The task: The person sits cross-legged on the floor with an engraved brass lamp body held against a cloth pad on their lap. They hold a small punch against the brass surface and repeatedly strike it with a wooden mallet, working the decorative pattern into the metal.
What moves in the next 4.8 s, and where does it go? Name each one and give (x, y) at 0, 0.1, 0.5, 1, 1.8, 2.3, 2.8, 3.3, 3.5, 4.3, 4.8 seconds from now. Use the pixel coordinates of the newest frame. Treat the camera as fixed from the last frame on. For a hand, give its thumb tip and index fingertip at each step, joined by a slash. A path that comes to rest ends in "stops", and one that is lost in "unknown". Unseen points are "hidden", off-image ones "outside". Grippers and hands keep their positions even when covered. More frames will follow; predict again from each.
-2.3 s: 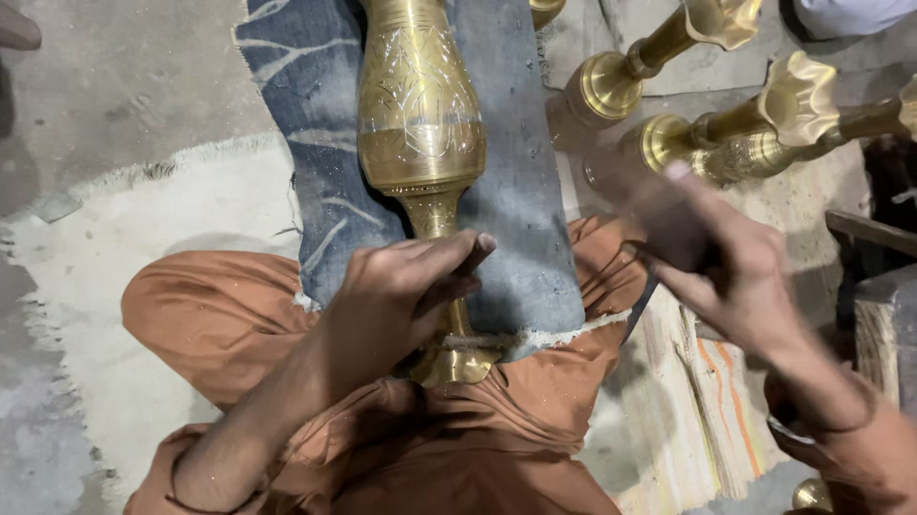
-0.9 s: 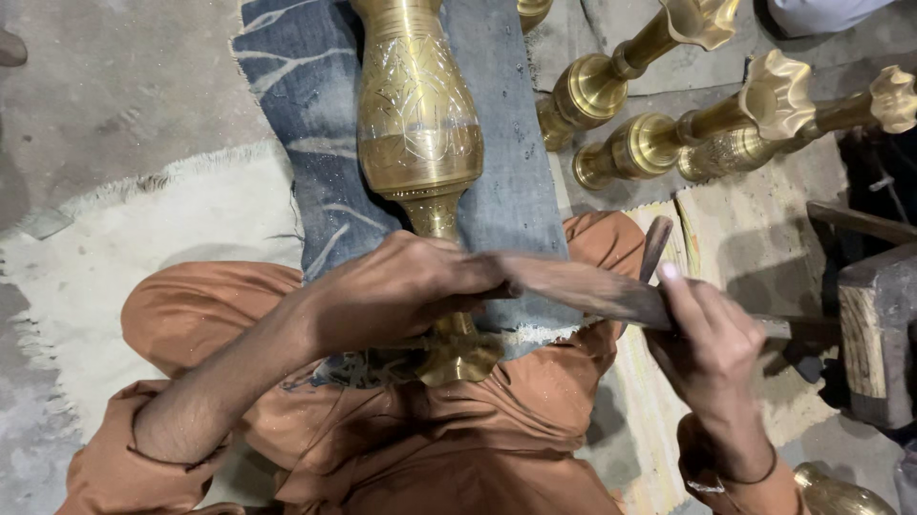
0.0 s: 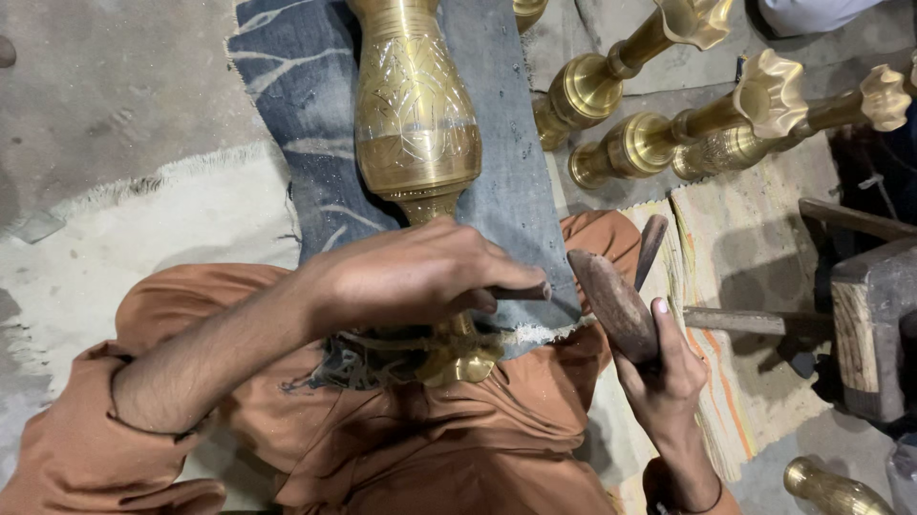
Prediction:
wooden mallet stick: (619, 312) (616, 310) (604, 314) (638, 281) (488, 159) (391, 176) (501, 194) (481, 212) (482, 206) (545, 312) (575, 336)
small metal punch: (521, 292) (520, 298) (508, 293) (491, 272) (390, 251) (363, 269) (392, 257) (392, 255) (392, 255) (475, 267) (471, 279)
left hand: (494, 283)/(504, 304) (491, 289)/(542, 298) (480, 287)/(538, 289) (457, 277)/(507, 260) (404, 265)/(402, 232) (391, 269)/(368, 261) (407, 267)/(393, 246) (405, 265)/(396, 245) (405, 265)/(397, 248) (454, 262)/(481, 272) (445, 281)/(487, 283)
right hand: (621, 343)/(664, 304) (626, 342)/(670, 302) (620, 325)/(676, 299) (634, 297)/(667, 264) (566, 210)/(532, 147) (509, 175)/(414, 127) (593, 218)/(551, 144) (571, 221)/(532, 159) (573, 214)/(531, 154) (518, 358)/(553, 319) (525, 336)/(545, 325)

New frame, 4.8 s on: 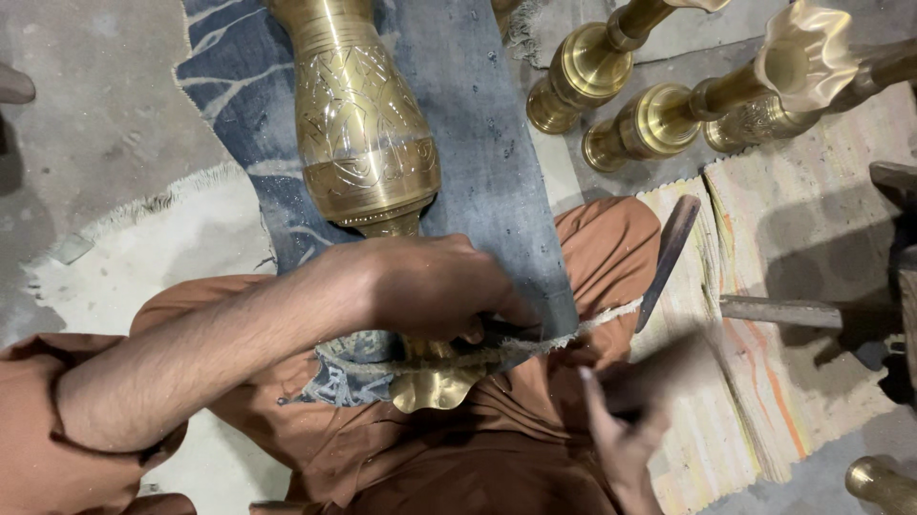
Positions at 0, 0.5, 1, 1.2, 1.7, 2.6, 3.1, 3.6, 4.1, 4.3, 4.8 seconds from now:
wooden mallet stick: (652, 376) (586, 342) (627, 345) (623, 316) (629, 289) (689, 203) (595, 282) (697, 328) (647, 400) (674, 383) (597, 421)
small metal punch: (513, 329) (514, 317) (521, 321) (519, 316) (459, 310) (473, 301) (495, 304) (536, 324) (557, 364) (555, 370) (533, 402)
left hand: (478, 335)/(535, 332) (485, 320)/(533, 315) (480, 310)/(535, 309) (486, 307)/(538, 300) (463, 334)/(473, 286) (477, 331)/(479, 271) (488, 337)/(509, 273) (504, 319)/(558, 309) (525, 335)/(602, 350) (517, 351)/(571, 362) (497, 415)/(510, 412)
right hand: (584, 372)/(611, 362) (571, 366)/(616, 332) (612, 369)/(662, 327) (643, 358)/(671, 315) (658, 350)/(685, 283) (685, 293)/(727, 182) (654, 335)/(660, 261) (624, 370)/(680, 340) (606, 391)/(653, 359) (608, 388)/(645, 388) (620, 390)/(656, 384)

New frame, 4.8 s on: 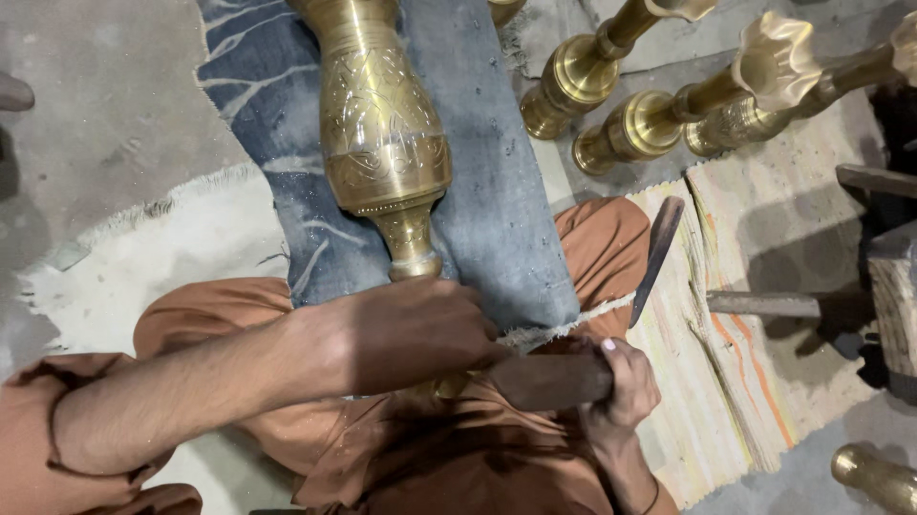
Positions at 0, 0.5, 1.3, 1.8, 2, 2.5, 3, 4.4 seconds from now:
wooden mallet stick: (556, 381) (615, 340) (577, 173) (571, 228) (585, 252) (578, 236) (589, 225) (464, 224)
small metal punch: (487, 358) (416, 316) (386, 290) (434, 287) (454, 292) (437, 297) (407, 296) (383, 298)
left hand: (456, 372)/(468, 369) (424, 324)/(443, 296) (410, 304)/(395, 270) (434, 314)/(437, 270) (436, 321)/(463, 274) (442, 326)/(448, 281) (418, 327)/(432, 280) (398, 323)/(401, 292)
right hand: (576, 352)/(601, 340) (602, 336)/(632, 308) (658, 262)/(667, 156) (625, 283)/(611, 199) (618, 298)/(606, 220) (617, 292)/(624, 199) (628, 299)/(639, 211) (593, 213)/(516, 147)

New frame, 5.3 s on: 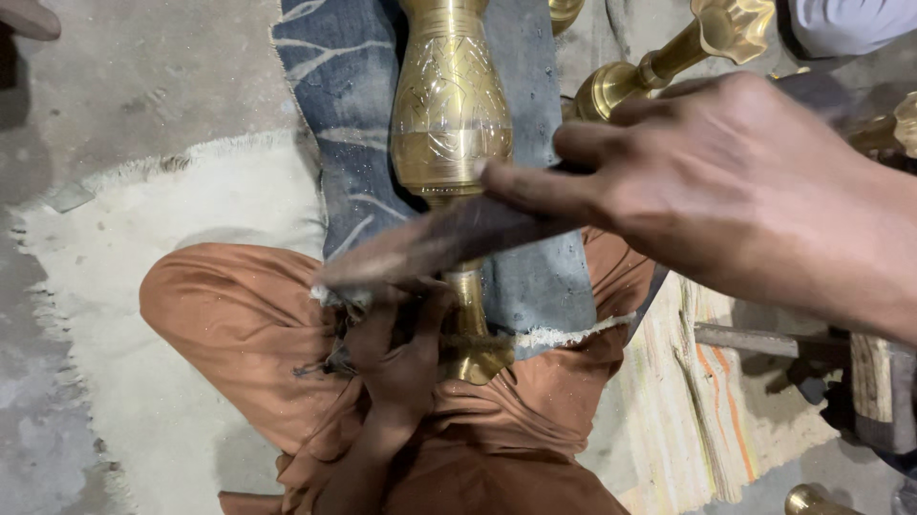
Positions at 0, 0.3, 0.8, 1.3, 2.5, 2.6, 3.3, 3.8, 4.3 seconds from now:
wooden mallet stick: (494, 223) (461, 225) (425, 158) (573, 240) (554, 328) (570, 320) (692, 227) (639, 247) (729, 177)
small metal punch: (408, 290) (411, 294) (418, 304) (365, 383) hidden hidden (473, 262) (485, 276) (479, 266)
engraved brass lamp body: (451, 139) (451, 139) (451, 139) (478, 135) (448, 134) stops
left hand: (441, 291)/(426, 281) (441, 295)/(424, 281) (445, 298)/(421, 279) (394, 359)/(382, 345) (452, 431)/(495, 372) (428, 377)/(464, 342) (487, 291)/(483, 259) (499, 303)/(494, 263) (496, 297)/(491, 255)
right hand: (645, 164)/(511, 157) (612, 182)/(515, 152) (611, 214)/(573, 63) (678, 283)/(677, 196) (536, 409)/(540, 351) (549, 402)/(548, 351) (643, 345)/(659, 302) (687, 334)/(701, 241) (742, 301)/(803, 188)

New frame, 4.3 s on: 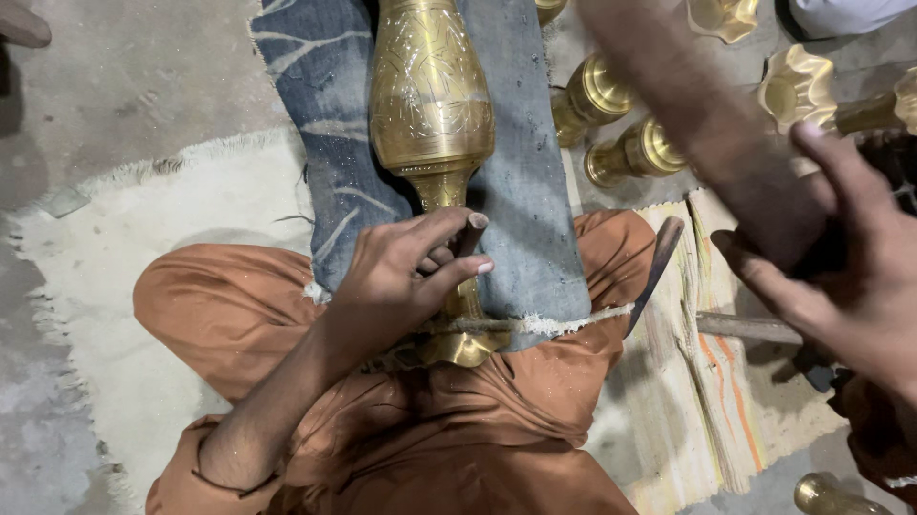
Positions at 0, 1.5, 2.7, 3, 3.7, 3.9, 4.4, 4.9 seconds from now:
wooden mallet stick: (716, 136) (590, 230) (654, 134) (573, 253) (566, 248) (555, 251) (603, 195) (594, 188)
small metal punch: (468, 236) (458, 255) (448, 271) (444, 289) (439, 290) (439, 292) (429, 270) (439, 249)
left hand: (487, 265)/(481, 225) (476, 281)/(471, 242) (462, 299)/(461, 262) (453, 305)/(460, 271) (450, 314)/(454, 297) (440, 320)/(450, 296) (452, 279)/(435, 254) (466, 263)/(445, 232)
right hand: (735, 261)/(790, 141) (683, 258)/(677, 170) (652, 265)/(671, 170) (652, 274)/(639, 190) (646, 283)/(630, 193) (662, 281)/(631, 198) (698, 271)/(691, 168) (712, 222)/(680, 141)

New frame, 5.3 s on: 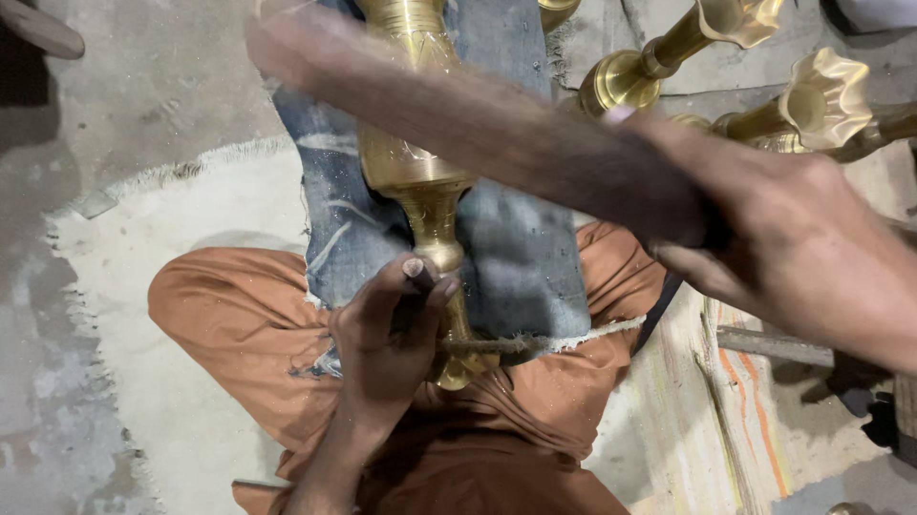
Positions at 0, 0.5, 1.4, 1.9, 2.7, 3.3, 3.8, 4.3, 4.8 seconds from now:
wooden mallet stick: (509, 136) (543, 241) (541, 250) (586, 209) (548, 263) (616, 238) (567, 293) (580, 275) (619, 249)
small metal punch: (418, 278) (421, 297) (427, 311) (429, 309) (440, 322) (446, 322) (442, 321) (439, 321) (419, 302)
left hand: (445, 284)/(422, 269) (450, 285)/(427, 271) (449, 300)/(426, 283) (458, 298)/(440, 290) (456, 308)/(437, 285) (463, 316)/(446, 301) (469, 321)/(458, 306) (455, 319)/(442, 301) (450, 321)/(441, 277)
right hand: (661, 235)/(620, 146) (654, 236)/(616, 154) (679, 241)/(612, 193) (667, 262)/(648, 183) (685, 248)/(633, 198) (669, 272)/(667, 193) (678, 276)/(658, 214) (700, 282)/(663, 224) (712, 310)/(699, 221)

